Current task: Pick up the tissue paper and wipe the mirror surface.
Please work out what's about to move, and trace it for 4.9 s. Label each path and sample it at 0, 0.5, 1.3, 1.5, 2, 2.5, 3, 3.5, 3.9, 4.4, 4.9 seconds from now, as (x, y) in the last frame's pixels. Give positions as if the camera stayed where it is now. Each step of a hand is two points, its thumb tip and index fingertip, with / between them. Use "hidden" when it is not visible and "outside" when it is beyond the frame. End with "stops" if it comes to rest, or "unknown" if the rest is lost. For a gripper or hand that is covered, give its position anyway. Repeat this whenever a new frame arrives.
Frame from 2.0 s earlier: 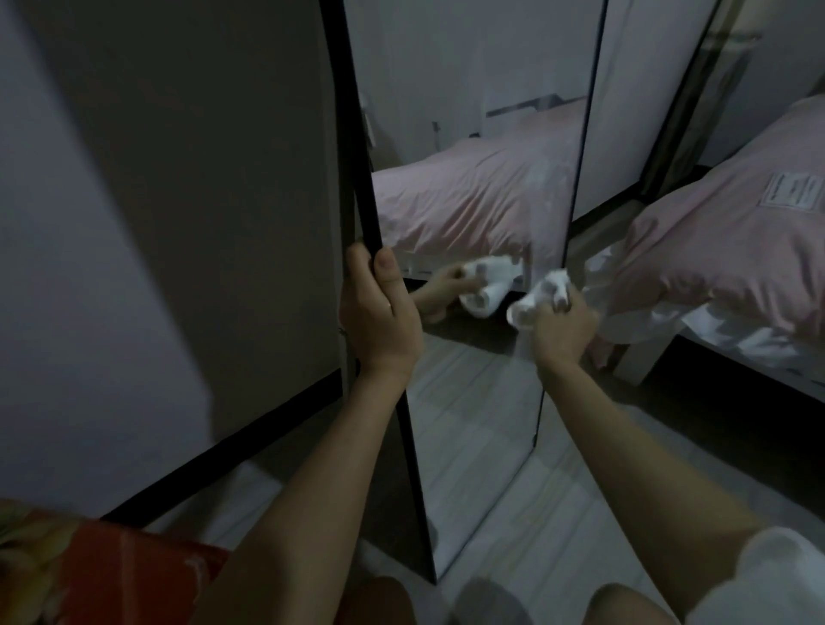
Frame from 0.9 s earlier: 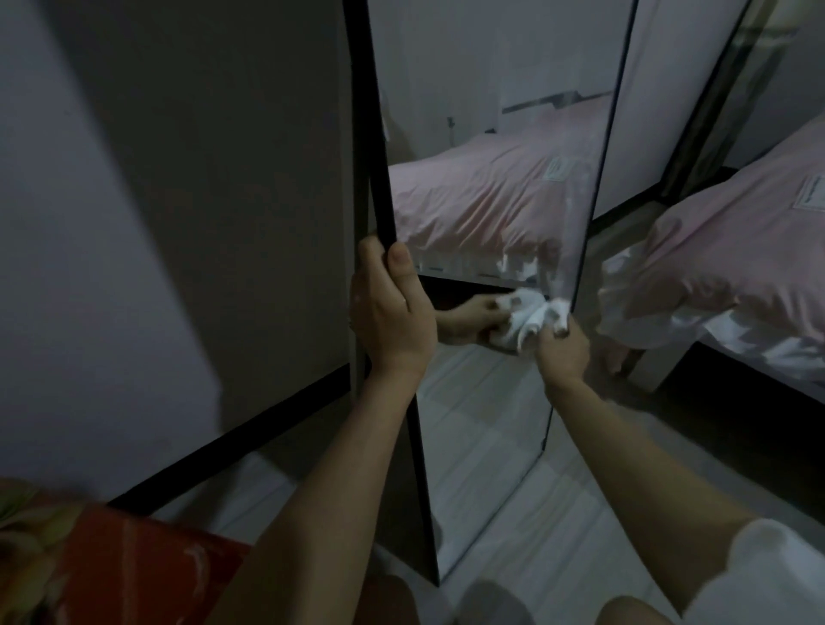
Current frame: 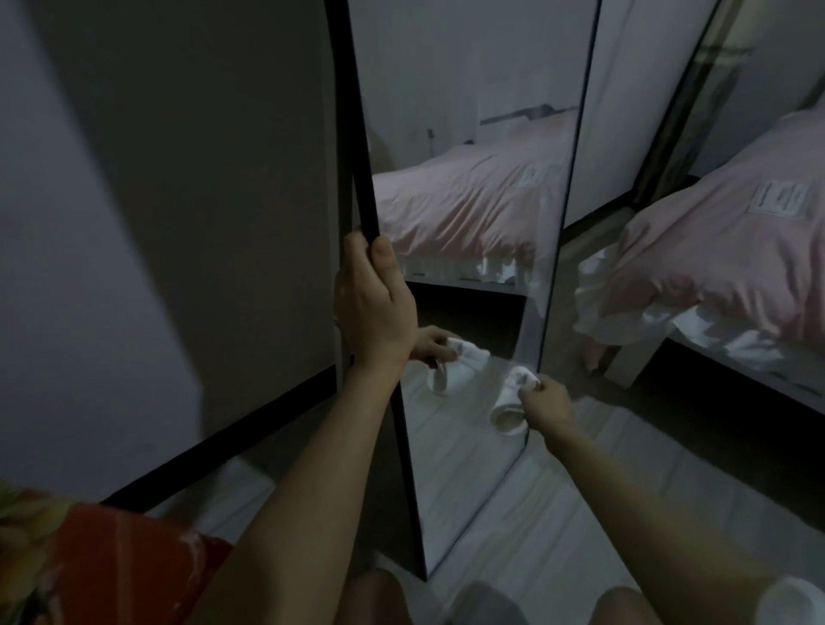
white tissue cloth: (512, 399) (494, 449) (533, 337) (503, 375) (547, 422) (556, 446) (555, 424) (568, 385) (571, 374) (603, 312) (609, 178)
left hand: (374, 239)/(386, 248) (379, 233)/(390, 233) (388, 297)/(369, 267) (389, 297)/(370, 266) (396, 299)/(354, 271) (521, 391)/(523, 346) (529, 398)/(517, 415) (555, 376)/(568, 354) (513, 333)/(524, 307) (543, 262)/(555, 232) (528, 212)/(531, 187)
right hand: (523, 390)/(520, 383) (496, 433)/(487, 436) (535, 346)/(539, 330) (508, 369)/(503, 373) (557, 397)/(550, 400) (598, 366)/(571, 363) (630, 344)/(621, 331) (569, 372)/(572, 343) (582, 380)/(573, 362) (623, 302)/(648, 291) (618, 190)/(629, 159)

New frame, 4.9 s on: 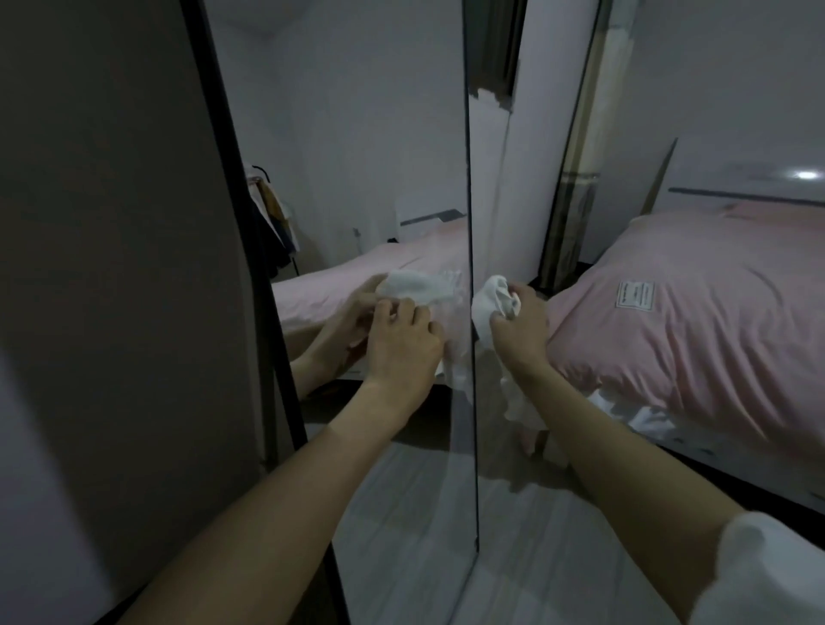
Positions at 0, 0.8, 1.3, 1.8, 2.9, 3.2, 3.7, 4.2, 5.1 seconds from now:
white tissue cloth: (491, 305) (454, 262) (422, 281) (379, 362) (396, 349) (416, 508) (423, 505) (389, 499) (450, 457)
left hand: (427, 345)/(427, 323) (423, 379)/(420, 362) (346, 307)/(346, 283) (251, 223)/(232, 184) (290, 377)/(252, 337) (298, 385)/(266, 350) (297, 393)/(264, 353) (300, 401)/(268, 357) (304, 419)/(280, 380)
right hand: (499, 316)/(504, 290) (462, 266)/(448, 251) (432, 274)/(419, 269) (386, 383)/(366, 348) (403, 366)/(396, 335) (423, 511)/(409, 503) (432, 499)/(420, 489) (387, 525)/(372, 511) (461, 469)/(457, 450)

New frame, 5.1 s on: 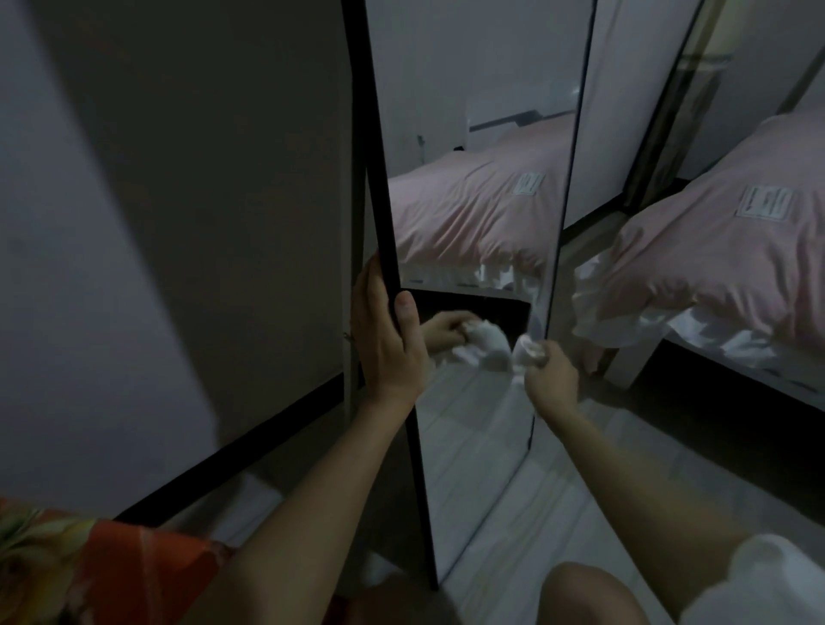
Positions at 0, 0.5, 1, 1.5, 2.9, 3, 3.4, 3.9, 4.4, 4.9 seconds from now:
white tissue cloth: (526, 356) (516, 373) (570, 226) (555, 331) (569, 253) (560, 264) (556, 334) (536, 383) (540, 336) (498, 427)
left hand: (403, 287)/(375, 252) (468, 319)/(467, 256) (525, 309)/(518, 280) (532, 324)/(531, 278) (514, 387)/(513, 350) (512, 391)/(511, 356) (505, 389)/(505, 355) (501, 392)/(503, 358) (496, 412)/(502, 373) (447, 377)/(455, 342)
right hand: (538, 368)/(534, 350) (520, 376)/(515, 353) (582, 243)/(574, 208) (559, 318)/(552, 313) (576, 269)/(581, 243) (558, 283)/(563, 253) (563, 343)/(565, 323) (547, 382)/(545, 376) (558, 343)/(548, 326) (505, 418)/(487, 411)

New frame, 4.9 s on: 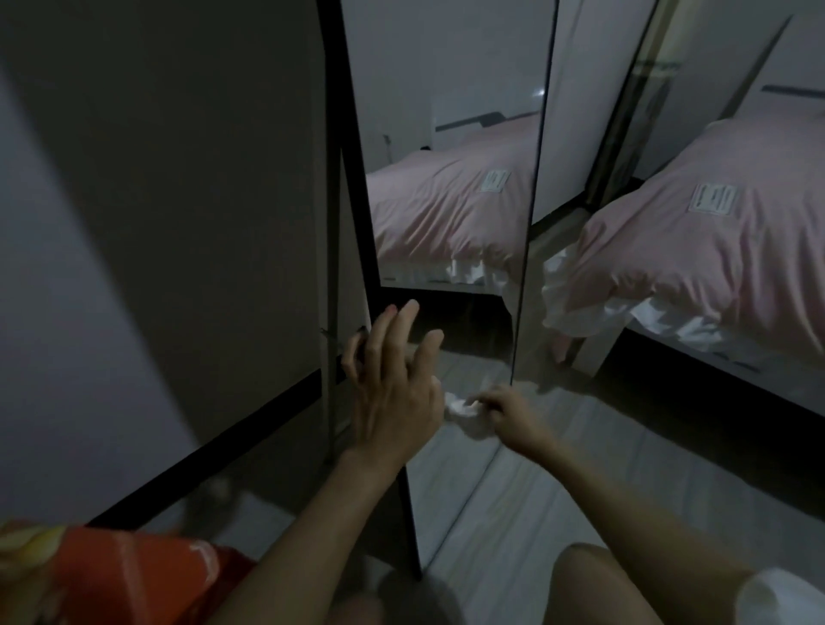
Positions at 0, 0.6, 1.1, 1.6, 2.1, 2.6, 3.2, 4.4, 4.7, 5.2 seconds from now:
white tissue cloth: (474, 416) (465, 444) (471, 448) (583, 408) (499, 465) (510, 411) (469, 426) (436, 377) (456, 423) (470, 377)
left hand: (427, 366)/(434, 332) (403, 385)/(371, 339) (481, 433)/(452, 380) (487, 454)/(473, 412) (494, 460)/(491, 468) (482, 420)/(501, 430) (464, 474)/(461, 467) (383, 358)/(400, 371) (386, 358)/(399, 366) (383, 358)/(386, 351)
right hand: (481, 406)/(464, 401) (487, 418)/(468, 415) (481, 424)/(473, 421) (546, 438)/(534, 430) (534, 409)/(517, 406) (523, 416)/(514, 400) (499, 421)/(471, 405) (423, 423)/(406, 404) (473, 419)/(461, 413) (480, 384)/(466, 380)

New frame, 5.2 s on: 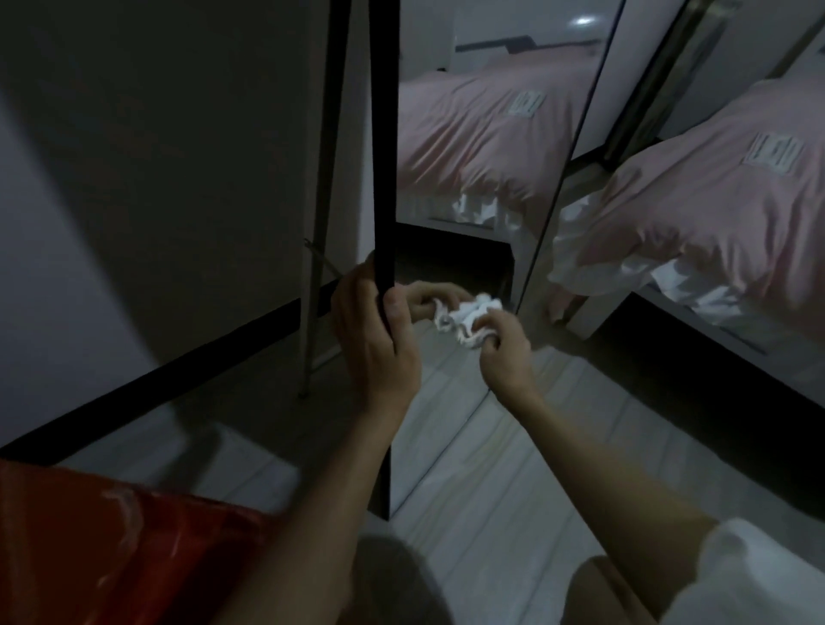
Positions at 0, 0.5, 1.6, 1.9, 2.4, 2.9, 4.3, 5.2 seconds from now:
white tissue cloth: (477, 322) (504, 284) (491, 339) (466, 357) (454, 364) (419, 361) (411, 458) (401, 502)
left hand: (385, 283)/(387, 278) (390, 290)/(362, 249) (386, 357)/(358, 318) (383, 367)/(345, 326) (383, 360)/(374, 331) (376, 349)/(390, 344) (376, 434)/(371, 449) (384, 449)/(373, 450)
right hand: (488, 332)/(472, 326) (509, 306)/(500, 288) (506, 340)/(504, 333) (460, 374)/(451, 359) (466, 345)/(448, 343) (412, 384)/(420, 351) (406, 472)/(404, 455) (402, 504)/(398, 501)

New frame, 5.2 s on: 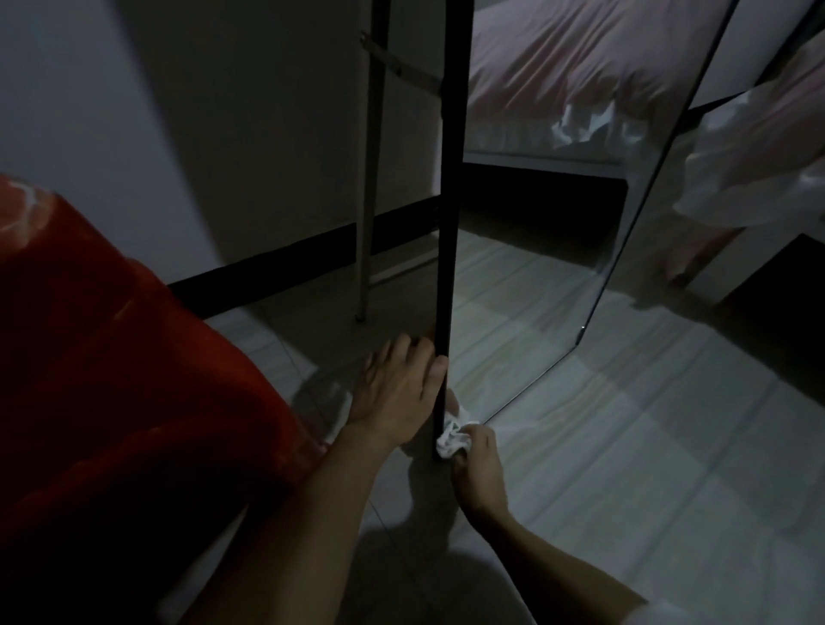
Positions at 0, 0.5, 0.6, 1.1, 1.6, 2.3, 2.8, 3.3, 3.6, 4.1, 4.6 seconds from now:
white tissue cloth: (454, 439) (514, 385) (529, 355) (474, 434) (528, 355) (495, 391) (488, 402) (474, 459) (443, 464) (416, 434) (438, 442)
left hand: (438, 352)/(425, 360) (432, 373)/(416, 371) (438, 373)/(421, 370) (436, 370)/(426, 372) (441, 369)/(426, 375) (435, 372)/(426, 374) (416, 388)/(405, 369) (397, 437)/(404, 412) (436, 463)/(436, 440) (421, 390)/(428, 418) (426, 447)/(420, 396)
right hand: (455, 441)/(450, 437) (529, 389)/(527, 383) (547, 360)/(547, 349) (460, 455)/(458, 444) (511, 385)/(510, 369) (484, 414)/(477, 410) (510, 409)/(503, 402) (487, 425)/(485, 441) (454, 443)/(448, 446) (463, 441)/(441, 436) (438, 440)/(415, 432)

